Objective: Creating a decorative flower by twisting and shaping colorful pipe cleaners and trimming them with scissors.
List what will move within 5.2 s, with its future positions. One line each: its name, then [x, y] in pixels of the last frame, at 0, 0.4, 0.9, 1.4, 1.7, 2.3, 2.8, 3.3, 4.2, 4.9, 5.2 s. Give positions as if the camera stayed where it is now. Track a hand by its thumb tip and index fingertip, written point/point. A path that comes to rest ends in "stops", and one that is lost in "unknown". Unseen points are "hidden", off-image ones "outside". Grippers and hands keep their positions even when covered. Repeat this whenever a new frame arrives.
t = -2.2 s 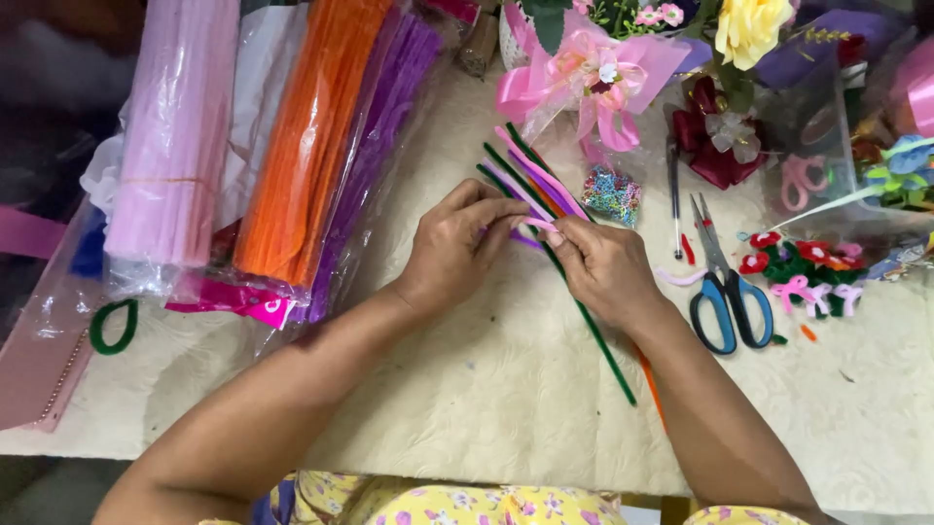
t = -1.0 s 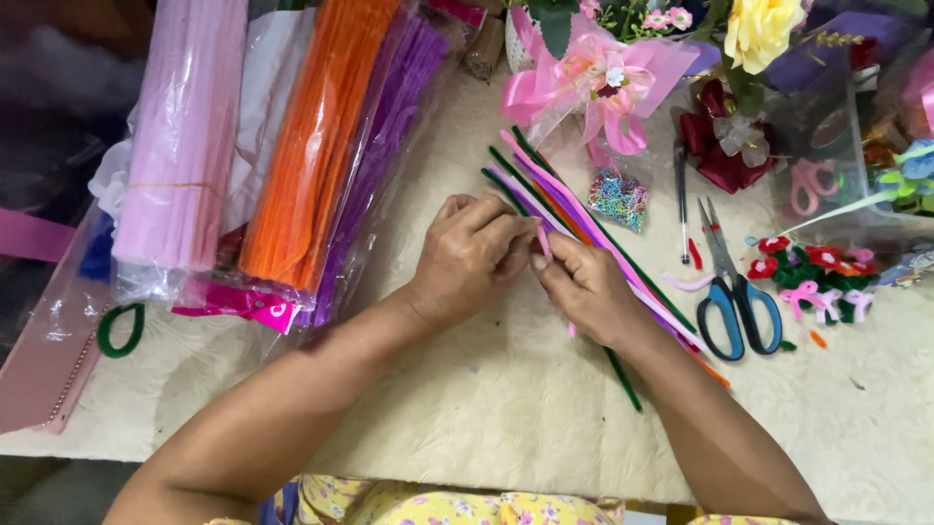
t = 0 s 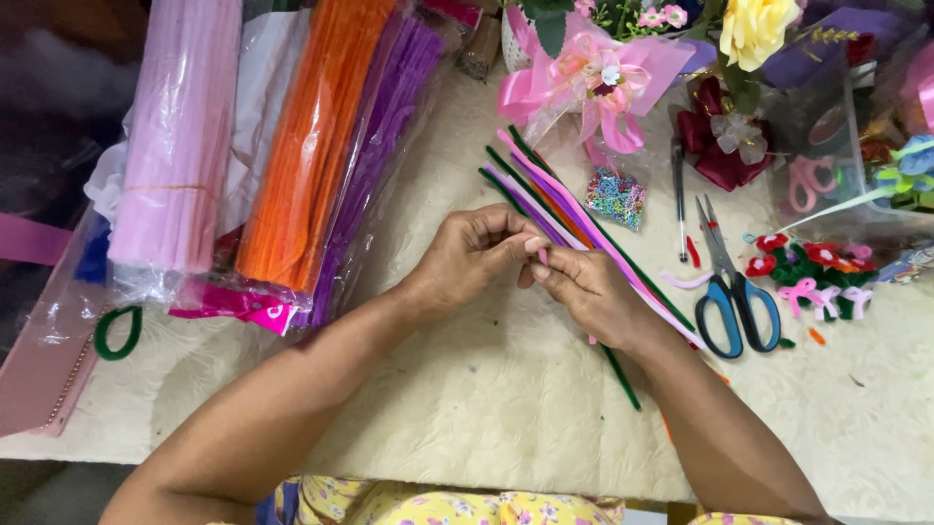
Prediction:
left hand: [541, 240]/[545, 244] [544, 238]/[545, 246] [529, 245]/[529, 242] [531, 228]/[530, 231] [522, 258]/[520, 253] [532, 228]/[532, 233] [533, 223]/[529, 241] [532, 223]/[533, 239] [532, 236]/[534, 245] [532, 237]/[531, 234] [529, 234]/[529, 232]
right hand: [530, 268]/[542, 305] [535, 254]/[555, 279] [552, 254]/[541, 257] [547, 244]/[541, 261] [552, 246]/[554, 265] [548, 249]/[550, 271] [537, 247]/[536, 272] [540, 245]/[545, 270] [541, 249]/[546, 272] [538, 236]/[535, 256] [542, 235]/[537, 255]

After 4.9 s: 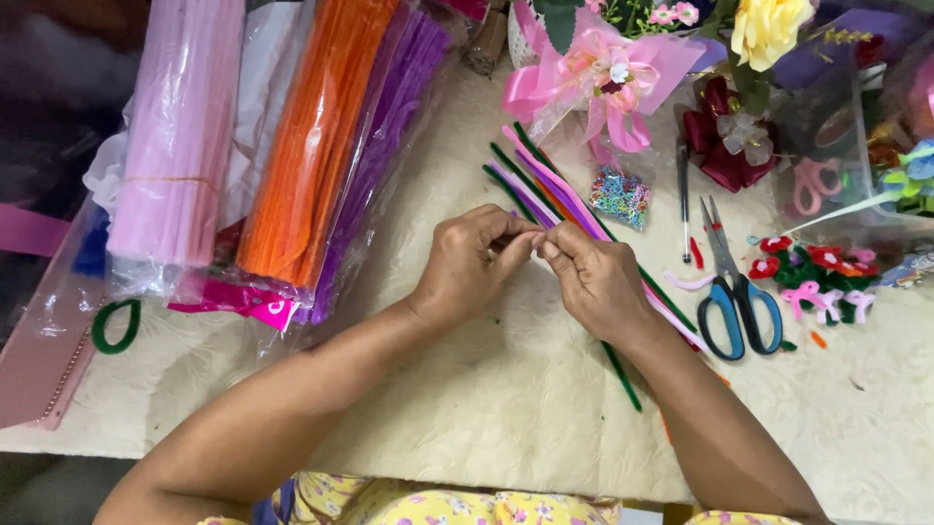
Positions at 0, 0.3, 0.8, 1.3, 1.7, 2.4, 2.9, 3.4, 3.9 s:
short pink pipe cleaner: [536, 245] [536, 248] [537, 253] [539, 252] [539, 254] [547, 214] [580, 217] [546, 218] [555, 212]
left hand: [537, 235]/[537, 232] [534, 231]/[535, 229] [538, 241]/[540, 241] [539, 246]/[539, 240] [539, 246]/[537, 242] [505, 241]/[518, 225] [531, 229]/[537, 188] [531, 238]/[538, 198] [537, 241]/[548, 207]
right hand: [544, 234]/[540, 254] [548, 233]/[542, 253] [546, 242]/[544, 257] [548, 244]/[544, 262] [543, 246]/[544, 262] [563, 228]/[554, 237] [587, 224]/[572, 236] [556, 235]/[544, 243] [559, 227]/[546, 230]

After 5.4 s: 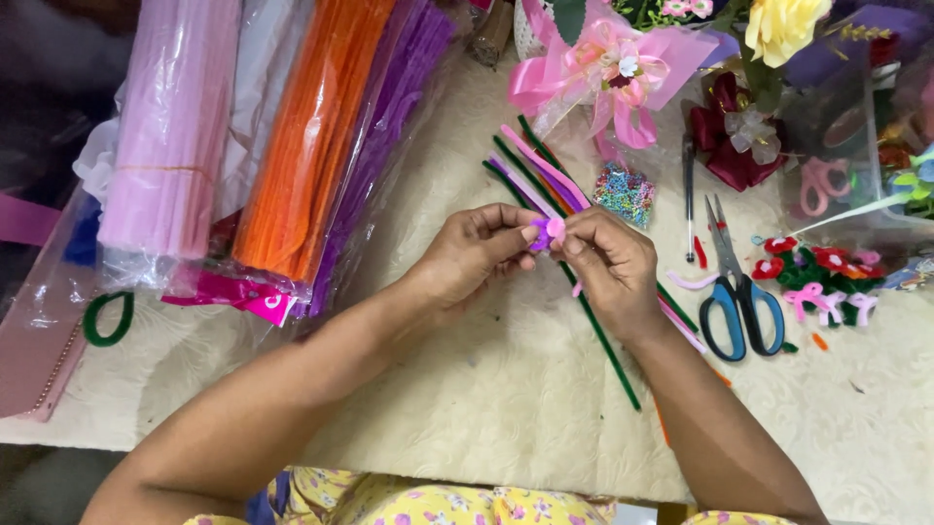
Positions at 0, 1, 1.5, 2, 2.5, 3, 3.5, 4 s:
left hand: [537, 228]/[541, 223] [541, 235]/[549, 220] [542, 234]/[552, 226] [545, 236]/[552, 221] [546, 233]/[547, 217] [555, 235]/[553, 215] [547, 227]/[555, 208] [547, 236]/[556, 223]
right hand: [567, 235]/[557, 250] [563, 236]/[555, 251] [561, 241]/[557, 257] [564, 232]/[552, 235] [563, 236]/[559, 237] [560, 239]/[556, 247] [564, 231]/[565, 234] [560, 233]/[545, 234]

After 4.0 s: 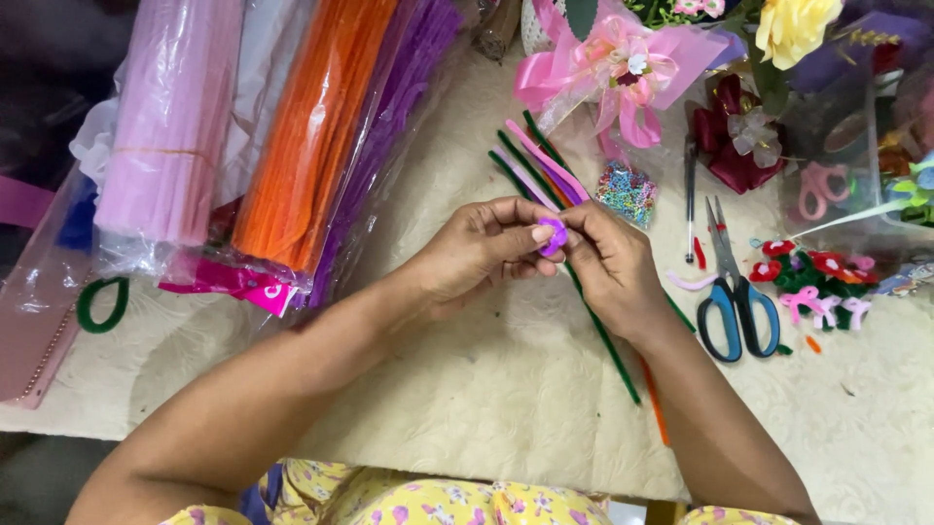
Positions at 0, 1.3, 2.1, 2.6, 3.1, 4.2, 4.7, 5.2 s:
short pink pipe cleaner: hidden [547, 231] [562, 253] [559, 256] [560, 239] [554, 270] hidden hidden
purple pipe cleaner flower: [552, 236] [545, 231] [564, 253] [562, 256] [563, 238] [555, 270] [547, 285] [546, 295]
left hand: [550, 233]/[559, 220] [564, 251]/[561, 220] [560, 264]/[579, 233] [563, 257]/[570, 234] [573, 269]/[567, 204] [545, 249]/[562, 248] [541, 282]/[541, 275] [543, 296]/[546, 283]
right hand: [564, 229]/[549, 230] [558, 238]/[557, 249] [572, 256]/[559, 251] [565, 262]/[555, 257] [579, 249]/[567, 261] [560, 274]/[551, 283] [555, 277]/[542, 286] [552, 287]/[540, 300]

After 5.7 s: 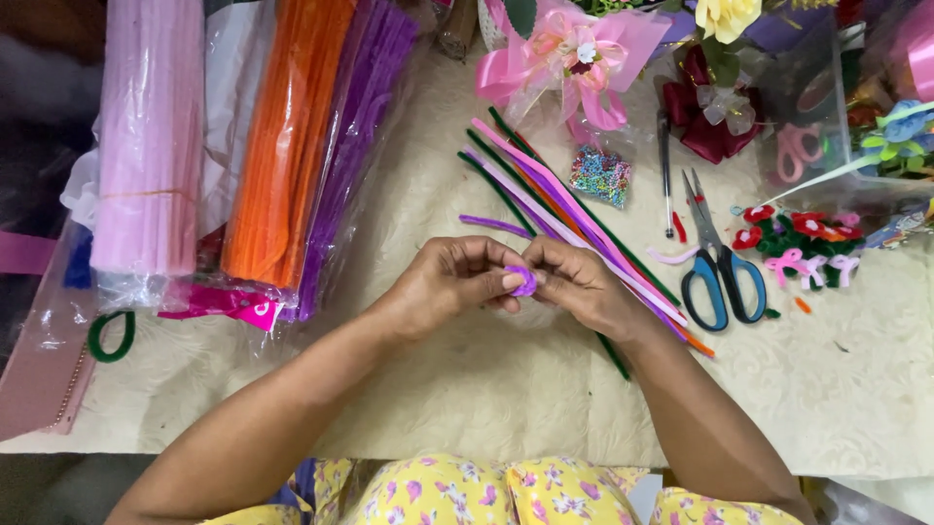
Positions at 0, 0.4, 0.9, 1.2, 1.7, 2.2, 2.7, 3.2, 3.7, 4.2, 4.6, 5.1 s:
short pink pipe cleaner: hidden [514, 274] [509, 264] [506, 257] [515, 254] [512, 264] [520, 259] [534, 224] [528, 229] [526, 228] [520, 219] [519, 219]
purple pipe cleaner flower: [521, 281] [515, 276] [514, 277] [508, 259] [516, 254] [513, 264] [518, 257] [532, 224] [525, 228] [523, 227] [519, 217] [519, 218]
left hand: [521, 279]/[527, 266] [512, 271]/[521, 263] [510, 272]/[519, 269] [501, 252]/[511, 248] [520, 282]/[536, 249] [511, 263]/[519, 254] [514, 256]/[514, 256] [530, 225]/[528, 226] [523, 229]/[524, 233] [524, 228]/[524, 229] [515, 223]/[520, 217] [515, 221]/[519, 220]
right hand: [529, 273]/[526, 285] [534, 269]/[514, 287] [530, 273]/[511, 298] [529, 263]/[506, 269] [531, 264]/[509, 266] [535, 251]/[512, 248] [521, 274]/[527, 239] [540, 234]/[547, 215] [538, 236]/[540, 223] [537, 231]/[536, 225] [522, 229]/[532, 219] [519, 231]/[531, 223]

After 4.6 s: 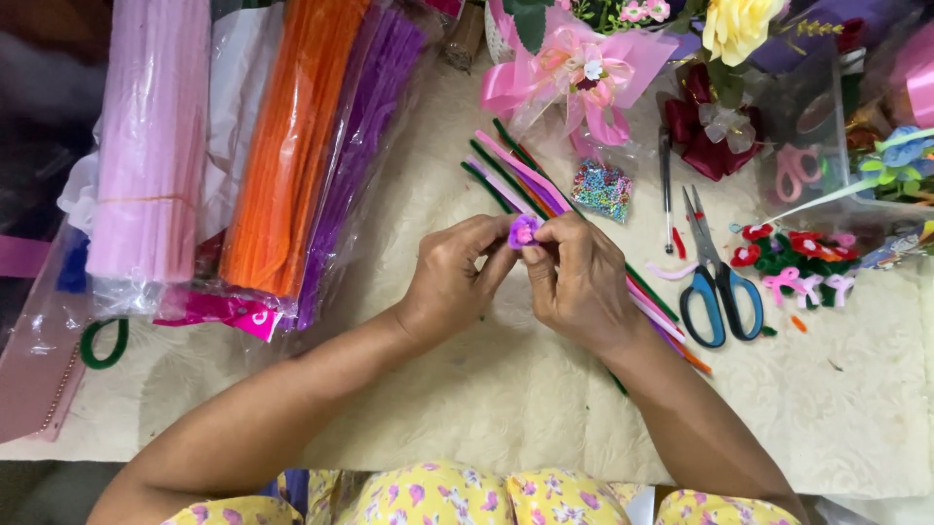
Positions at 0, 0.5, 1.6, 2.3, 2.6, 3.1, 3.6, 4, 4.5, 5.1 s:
left hand: [520, 237]/[525, 231] [520, 236]/[523, 234] [521, 231]/[523, 240] [524, 254]/[519, 266] [524, 249]/[522, 250] [518, 248]/[523, 251] [513, 234]/[509, 243] [516, 244]/[510, 256] [513, 239]/[506, 252] [518, 244]/[516, 252]
right hand: [527, 244]/[537, 234] [524, 246]/[536, 237] [561, 238]/[557, 227] [546, 240]/[538, 239] [549, 234]/[543, 235] [552, 236]/[542, 238] [529, 245]/[531, 229] [530, 248]/[531, 242] [529, 247]/[535, 237] [547, 241]/[545, 247]

